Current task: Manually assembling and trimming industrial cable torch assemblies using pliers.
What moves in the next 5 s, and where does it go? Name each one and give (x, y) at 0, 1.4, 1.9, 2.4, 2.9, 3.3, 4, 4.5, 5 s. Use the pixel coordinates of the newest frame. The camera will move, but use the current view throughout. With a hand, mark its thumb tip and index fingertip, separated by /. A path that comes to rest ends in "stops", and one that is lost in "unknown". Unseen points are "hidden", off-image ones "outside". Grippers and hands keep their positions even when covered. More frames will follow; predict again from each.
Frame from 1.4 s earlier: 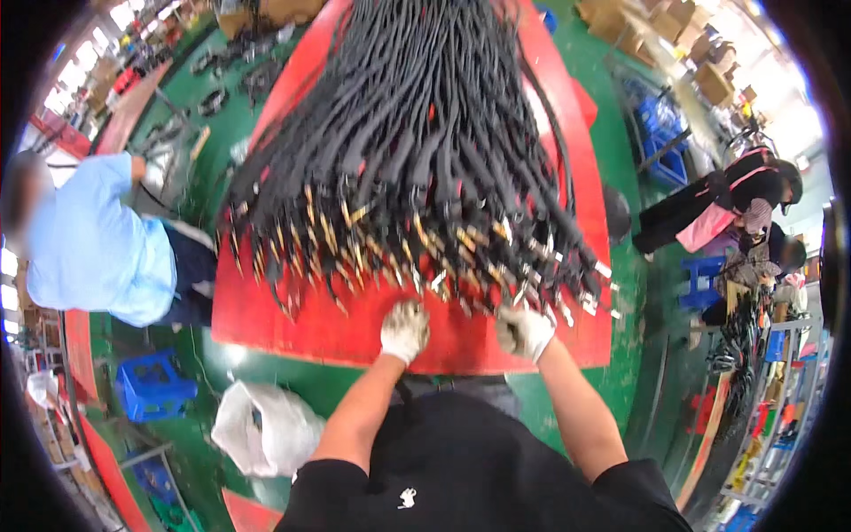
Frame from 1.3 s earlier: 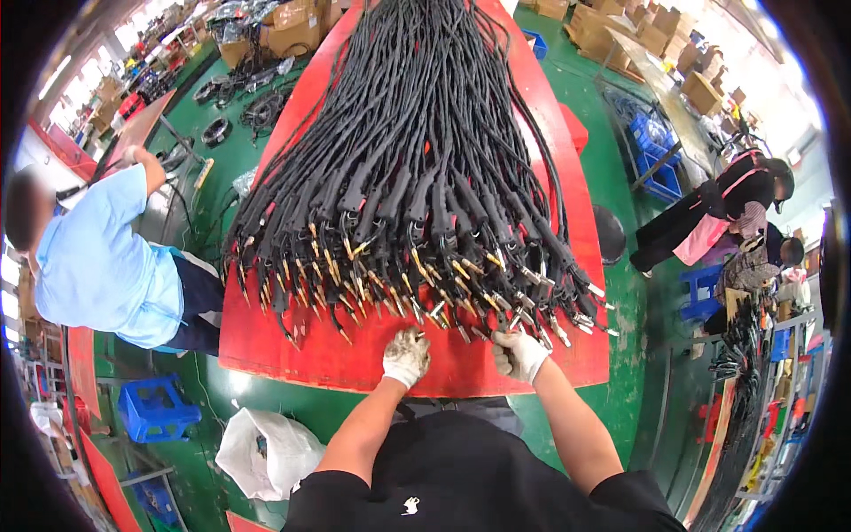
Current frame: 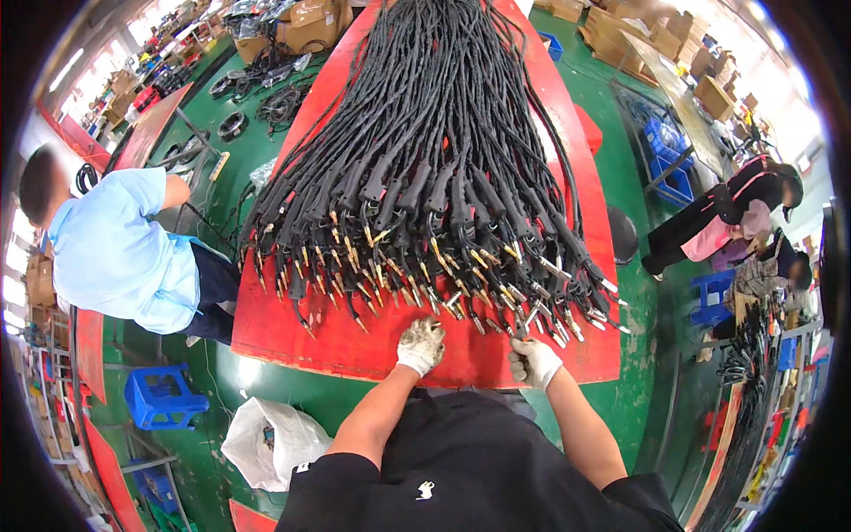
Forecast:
orange-handled long-nose pliers: (520, 352) (513, 352) (511, 369) (526, 366) (512, 356) (508, 345) (505, 344) (509, 362) (511, 368)
silver torch nozzle: hidden hidden hidden (426, 342) (426, 342) (426, 342) (424, 340) (430, 337) (410, 356)
left hand: (442, 346)/(442, 334) (447, 343)/(453, 332) (461, 333)/(462, 323) (370, 370)/(374, 370) (242, 444)/(232, 447) (351, 362)/(341, 348) (428, 347)/(421, 329) (432, 347)/(425, 333) (414, 363)/(402, 361)
right hand: (516, 341)/(521, 346) (510, 339)/(510, 342) (507, 365)/(505, 364) (523, 361)/(522, 359) (507, 356)/(507, 356) (504, 345)/(503, 345) (502, 343)/(499, 344) (506, 362)/(501, 361) (506, 370)/(503, 369)

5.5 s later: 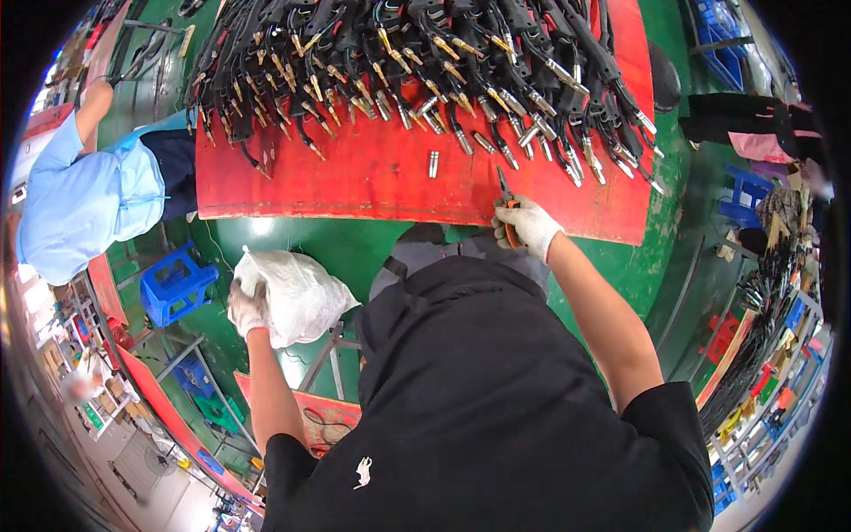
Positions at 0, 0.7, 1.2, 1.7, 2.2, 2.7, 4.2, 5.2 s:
orange-handled long-nose pliers: (507, 205) (532, 234) (507, 178) (524, 149) (504, 151) (515, 149) (504, 135) (502, 131)
silver torch nozzle: (433, 164) hidden hidden hidden (444, 159) (370, 196) (369, 188) (367, 196)
left hand: (266, 283)/(244, 277) (435, 142)/(428, 133) (438, 163)/(418, 141) (447, 161)/(440, 150) (442, 167)/(440, 160) (379, 196)/(374, 187) (364, 168)/(366, 163) (361, 176)/(362, 170)
right hand: (500, 208)/(501, 207) (522, 237)/(521, 233) (501, 177)/(498, 177) (519, 129)/(513, 137) (499, 131)/(493, 139) (507, 134)/(506, 146) (496, 120)/(494, 135) (495, 126)/(496, 129)

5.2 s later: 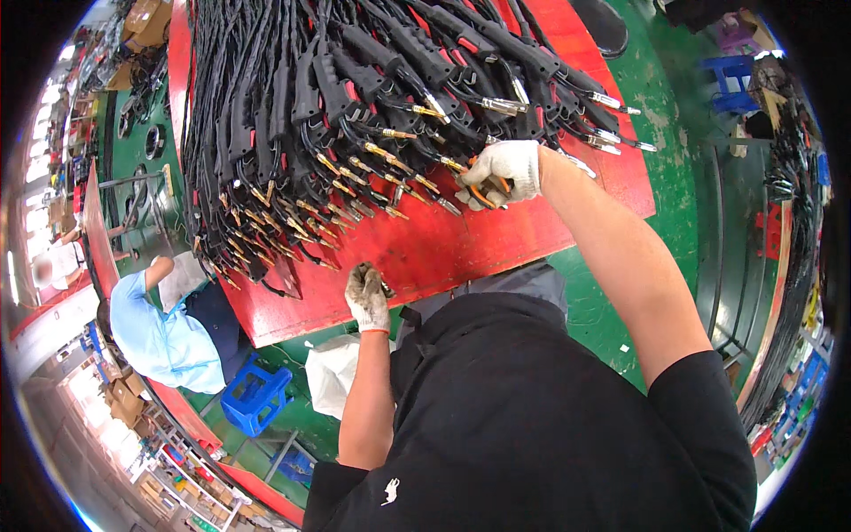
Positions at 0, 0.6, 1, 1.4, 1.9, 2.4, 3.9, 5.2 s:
orange-handled long-nose pliers: (473, 184) (478, 188) (522, 227) (553, 265) (556, 245) (557, 257) (677, 242) (713, 308)
silver torch nozzle: (386, 289) (388, 287) (395, 292) (414, 328) hidden hidden hidden hidden
left hand: (373, 270)/(372, 263) (378, 271)/(376, 263) (384, 274)/(386, 274) (400, 313)/(403, 311) (377, 381)/(383, 374) (389, 303)/(394, 293) (448, 183)/(466, 193) (440, 181)/(457, 181)
right hand: (464, 183)/(467, 184) (465, 187)/(471, 194) (506, 223)/(516, 227) (546, 279)/(548, 271) (554, 250)/(549, 240) (554, 267)/(565, 261) (679, 261)/(678, 251) (711, 297)/(710, 297)

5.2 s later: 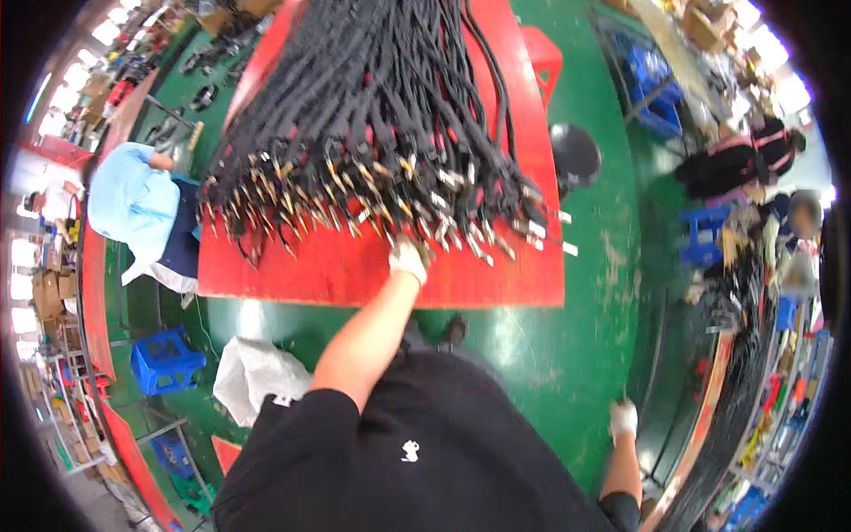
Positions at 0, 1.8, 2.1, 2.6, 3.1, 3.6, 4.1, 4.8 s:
orange-handled long-nose pliers: (621, 403) (440, 262) (447, 279) (633, 428) (453, 286) (484, 329) (561, 413) (514, 312)
long thin welding wire: hidden hidden (424, 281) (578, 401) (426, 286) hidden hidden hidden
left hand: (393, 237)/(406, 240) (395, 238)/(403, 248) (397, 238)/(398, 249) (402, 240)/(408, 246) (393, 239)/(395, 247) (375, 243)/(376, 248) (381, 246)/(384, 256) (425, 293)/(424, 295)
right hand: (619, 392)/(620, 394) (440, 283)/(448, 273) (440, 287)/(450, 298) (625, 419)/(622, 427) (452, 301)/(457, 292) (484, 328)/(485, 334) (565, 402)/(558, 409) (506, 314)/(504, 316)

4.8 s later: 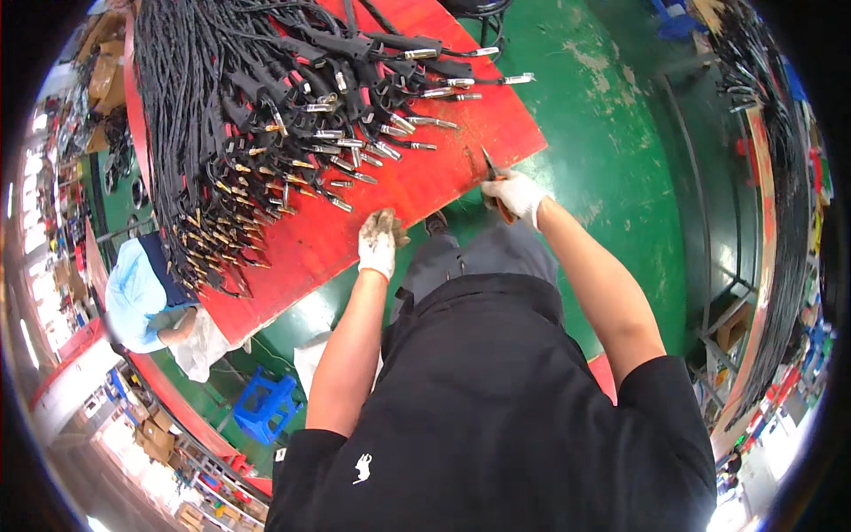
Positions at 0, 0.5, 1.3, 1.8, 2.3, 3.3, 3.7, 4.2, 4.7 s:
orange-handled long-nose pliers: (495, 181) (473, 161) (483, 164) (704, 265) (684, 157) (728, 285) (638, 157) (501, 132) (715, 263)
long thin welding wire: hidden hidden hidden (580, 199) (604, 210) (646, 232) (644, 231) (641, 229) (638, 228)
left hand: (391, 212)/(396, 213) (424, 229)/(428, 232) (438, 137)/(444, 141) (433, 125)/(437, 128) (415, 137)/(417, 141) (442, 120)/(447, 126) (437, 121)/(440, 126) (446, 120)/(449, 121) (438, 122)/(443, 128)
right hand: (486, 188)/(488, 190) (466, 170)/(469, 177) (491, 176)/(498, 183) (702, 276)/(700, 266) (694, 161)/(693, 157) (727, 265)/(726, 267) (636, 169)/(637, 162) (489, 136)/(501, 150) (707, 264)/(711, 270)

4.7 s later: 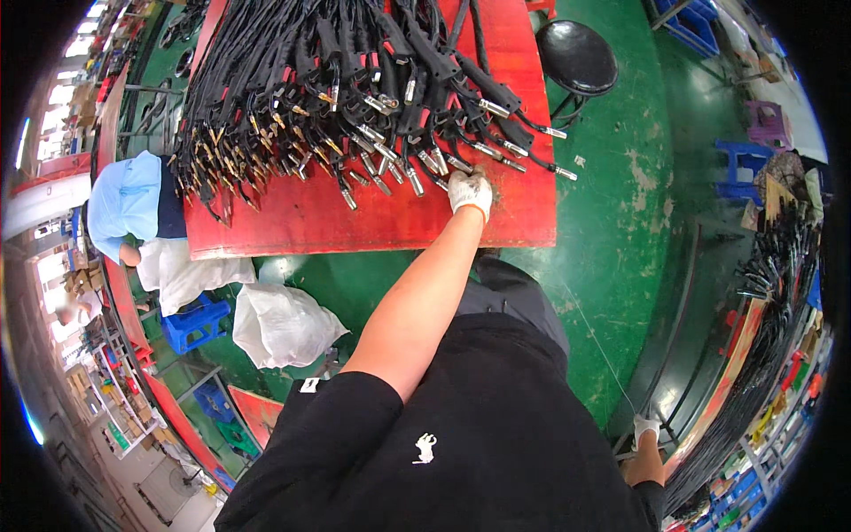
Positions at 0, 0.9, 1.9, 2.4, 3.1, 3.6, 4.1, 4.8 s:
orange-handled long-nose pliers: (648, 412) (555, 227) (518, 192) (578, 254) (616, 401) (616, 291) (421, 235) (395, 226)
left hand: (481, 166)/(482, 173) (483, 164)/(481, 174) (489, 165)/(489, 173) (484, 164)/(485, 172) (477, 161)/(478, 173) (469, 221)/(470, 224) (335, 245)/(343, 245) (365, 170)/(375, 179)
right hand: (640, 409)/(641, 415) (540, 232)/(547, 246) (505, 202)/(505, 206) (566, 255)/(568, 264) (626, 387)/(621, 393) (612, 286)/(612, 280) (414, 243)/(413, 236) (393, 246)/(410, 237)

